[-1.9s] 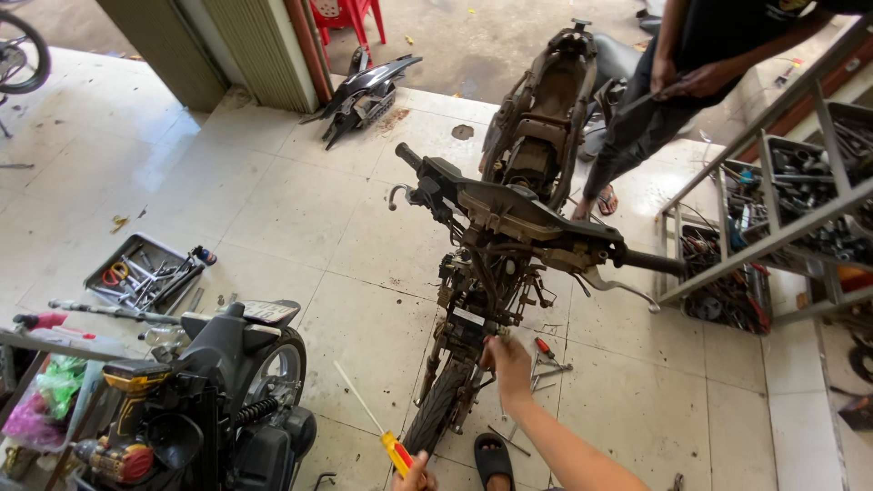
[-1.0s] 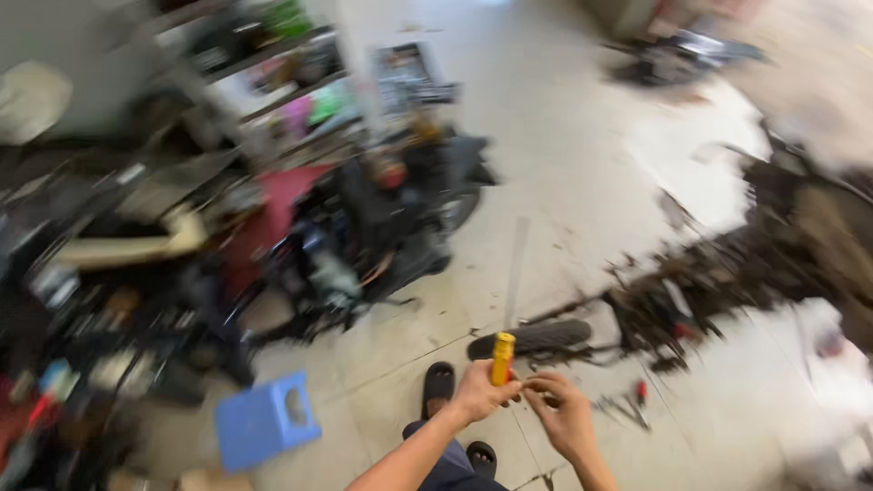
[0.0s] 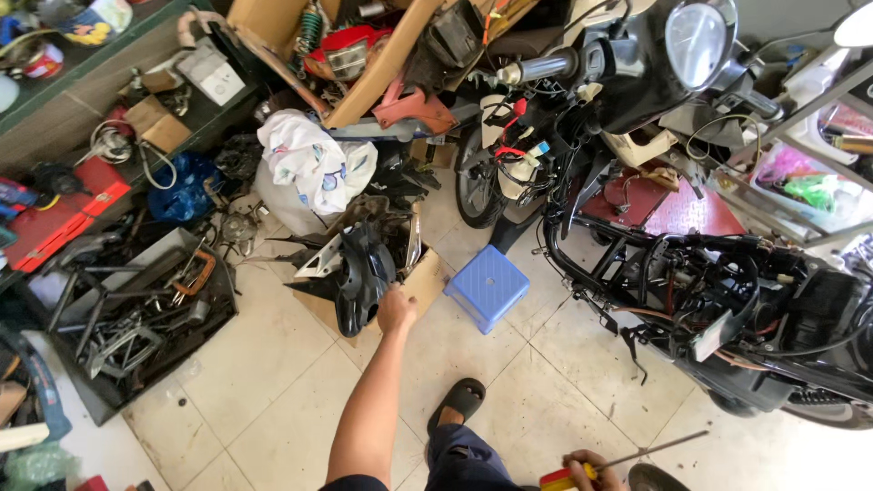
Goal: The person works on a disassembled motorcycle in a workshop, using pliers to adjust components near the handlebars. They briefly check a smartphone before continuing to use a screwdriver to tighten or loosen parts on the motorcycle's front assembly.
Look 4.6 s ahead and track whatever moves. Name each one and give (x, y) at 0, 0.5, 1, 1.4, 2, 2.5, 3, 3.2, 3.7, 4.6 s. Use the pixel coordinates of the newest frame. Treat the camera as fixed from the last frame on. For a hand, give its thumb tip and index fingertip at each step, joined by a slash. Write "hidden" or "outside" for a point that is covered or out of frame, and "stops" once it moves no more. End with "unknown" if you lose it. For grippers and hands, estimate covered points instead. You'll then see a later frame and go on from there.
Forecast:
long screwdriver with yellow and red handle: (595, 469) outside outside outside outside outside outside outside outside outside
left hand: (416, 307)/(401, 296) (539, 417)/(538, 404) outside outside outside outside outside outside outside outside
right hand: (573, 467)/(571, 465) (571, 490)/outside outside outside outside outside outside outside outside outside

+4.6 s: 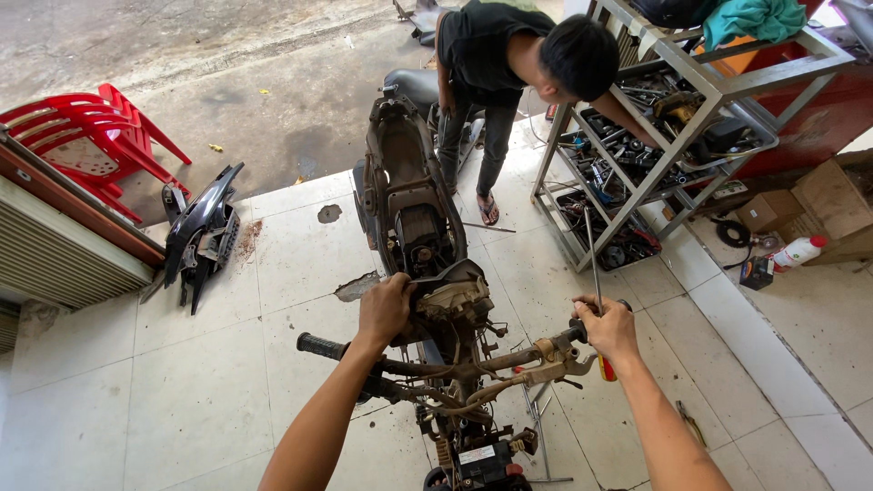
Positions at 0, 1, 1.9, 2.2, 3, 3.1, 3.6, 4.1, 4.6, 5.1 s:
long screwdriver with yellow and red handle: (600, 316) (483, 348) (504, 428) (504, 402) (536, 412) (535, 415) (529, 424) (498, 408) (467, 392) (460, 386)
black handlebar cover with speedometer: (450, 295) (442, 317) (451, 320) (451, 321) (455, 318) (456, 318) (459, 318) (445, 314) stops
left hand: (416, 291)/(411, 289) (416, 325)/(428, 303) (414, 347)/(419, 301) (409, 343)/(414, 302) (420, 289)/(426, 297) (426, 294)/(435, 297) (434, 299)/(431, 304) (412, 332)/(398, 306) stops
right hand: (581, 312)/(579, 310) (465, 351)/(461, 336) (492, 443)/(485, 416) (515, 442)/(495, 385) (552, 463)/(548, 408) (551, 465)/(548, 411) (538, 467)/(542, 418) (505, 447)/(511, 406) (476, 423)/(480, 390) (467, 415)/(472, 385)

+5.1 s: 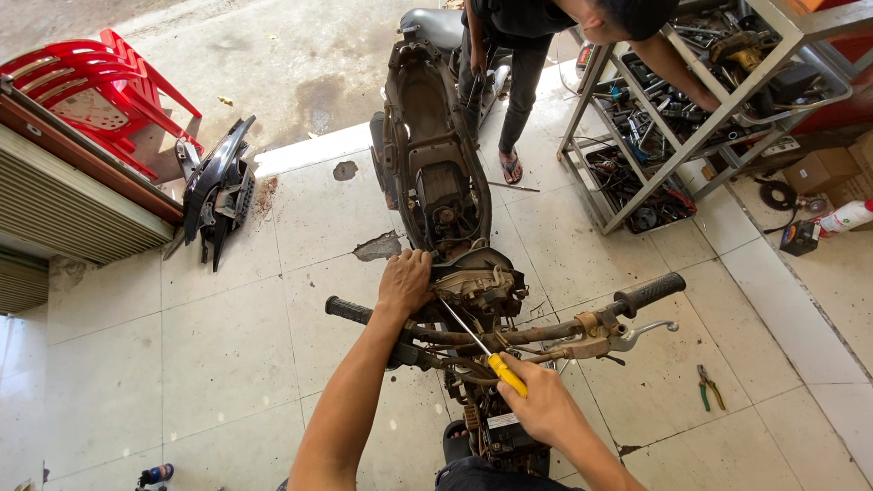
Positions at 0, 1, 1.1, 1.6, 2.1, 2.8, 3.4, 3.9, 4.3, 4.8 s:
long screwdriver with yellow and red handle: (494, 359) (506, 325) (504, 326) (504, 324) (508, 327) (518, 323) (503, 317) (472, 307) stops
left hand: (437, 303)/(426, 272) (432, 289)/(428, 272) (432, 289)/(428, 272) (428, 284)/(430, 272) (432, 288)/(434, 268) (434, 294)/(436, 268) (436, 279)/(446, 266) (439, 273)/(443, 270) (444, 281)/(448, 284) (444, 282)/(454, 287)
right hand: (501, 389)/(506, 357) (536, 352)/(523, 325) (524, 337)/(533, 326) (526, 360)/(520, 328) (519, 338)/(522, 327) (506, 330)/(512, 336) (504, 334)/(513, 328) (492, 313)/(493, 318) (501, 333)/(504, 320) (498, 340)/(503, 333)

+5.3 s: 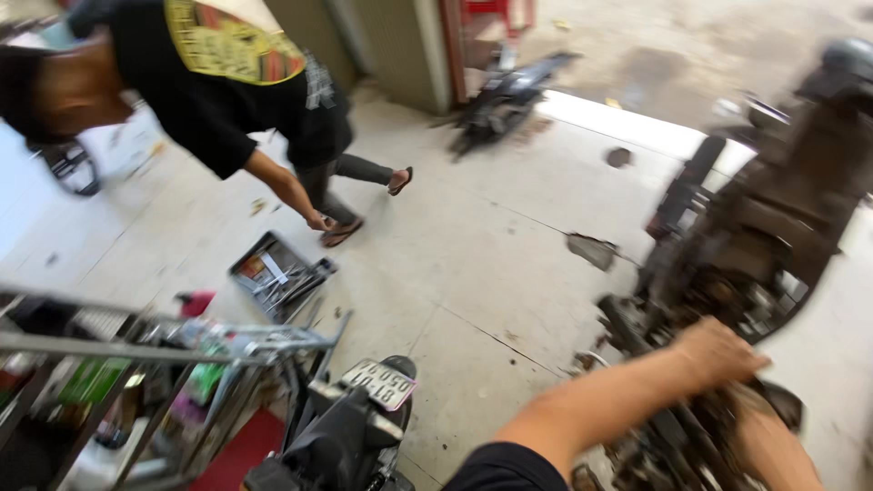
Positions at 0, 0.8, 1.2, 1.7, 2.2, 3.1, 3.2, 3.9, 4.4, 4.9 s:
left hand: (740, 369)/(761, 372) (738, 366)/(745, 368) (737, 368)/(745, 373) (755, 362)/(761, 371) (834, 442)/(829, 428) outside outside outside outside outside
right hand: (738, 430)/(713, 385) (725, 425)/(713, 388) (732, 441)/(722, 410) (787, 426)/(793, 408) unknown

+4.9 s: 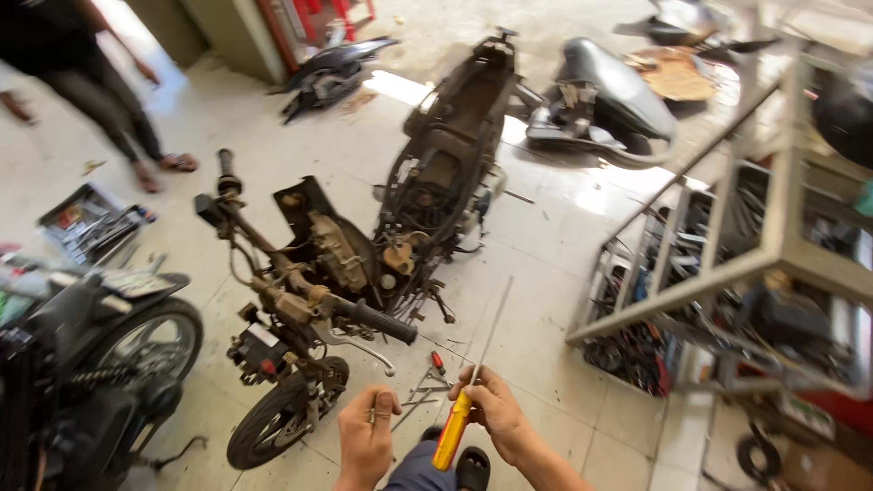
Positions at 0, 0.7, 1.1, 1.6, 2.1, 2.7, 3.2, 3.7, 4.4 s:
long screwdriver with yellow and red handle: (467, 396) (454, 263) (391, 293) (310, 314) (415, 406) (386, 390) (381, 341) (382, 347) hidden
black handlebar cover with speedometer: (331, 247) (331, 247) (331, 247) (351, 268) (352, 264) (357, 248) (359, 252) (358, 253) (346, 249)
left hand: (387, 397)/(398, 415) (437, 276)/(443, 303) (414, 323)/(400, 346) (336, 342)/(311, 364) (431, 433)/(434, 429) (395, 414)/(393, 427) (389, 358)/(384, 376) (388, 364)/(379, 380) unknown
right hand: (467, 397)/(461, 388) (456, 244)/(449, 249) (388, 273)/(385, 298) (384, 303)/(384, 294) (385, 295)/(388, 299) (382, 232)/(382, 229) (382, 228)/(383, 227) (380, 230)/(382, 229) (372, 232)/(384, 248)

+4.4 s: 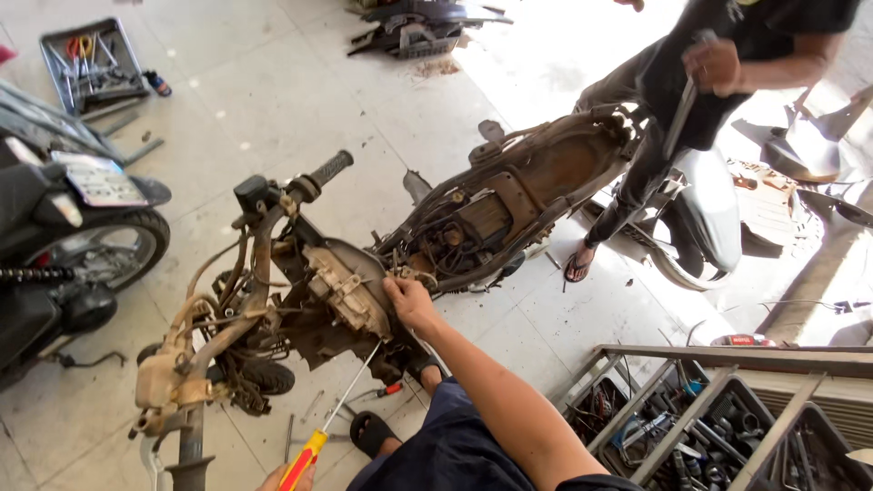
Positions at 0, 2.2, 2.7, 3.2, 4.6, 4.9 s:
long screwdriver with yellow and red handle: hidden hidden hidden (288, 483) (340, 438) (332, 428)
black handlebar cover with speedometer: (348, 291) (351, 293) (354, 292) (335, 312) (357, 318) (351, 306)
right hand: (385, 286)/(391, 308) (393, 343)/(391, 337) (388, 356)/(389, 345) (369, 373)/(374, 352) (400, 361)/(397, 352) (404, 347)/(400, 337)

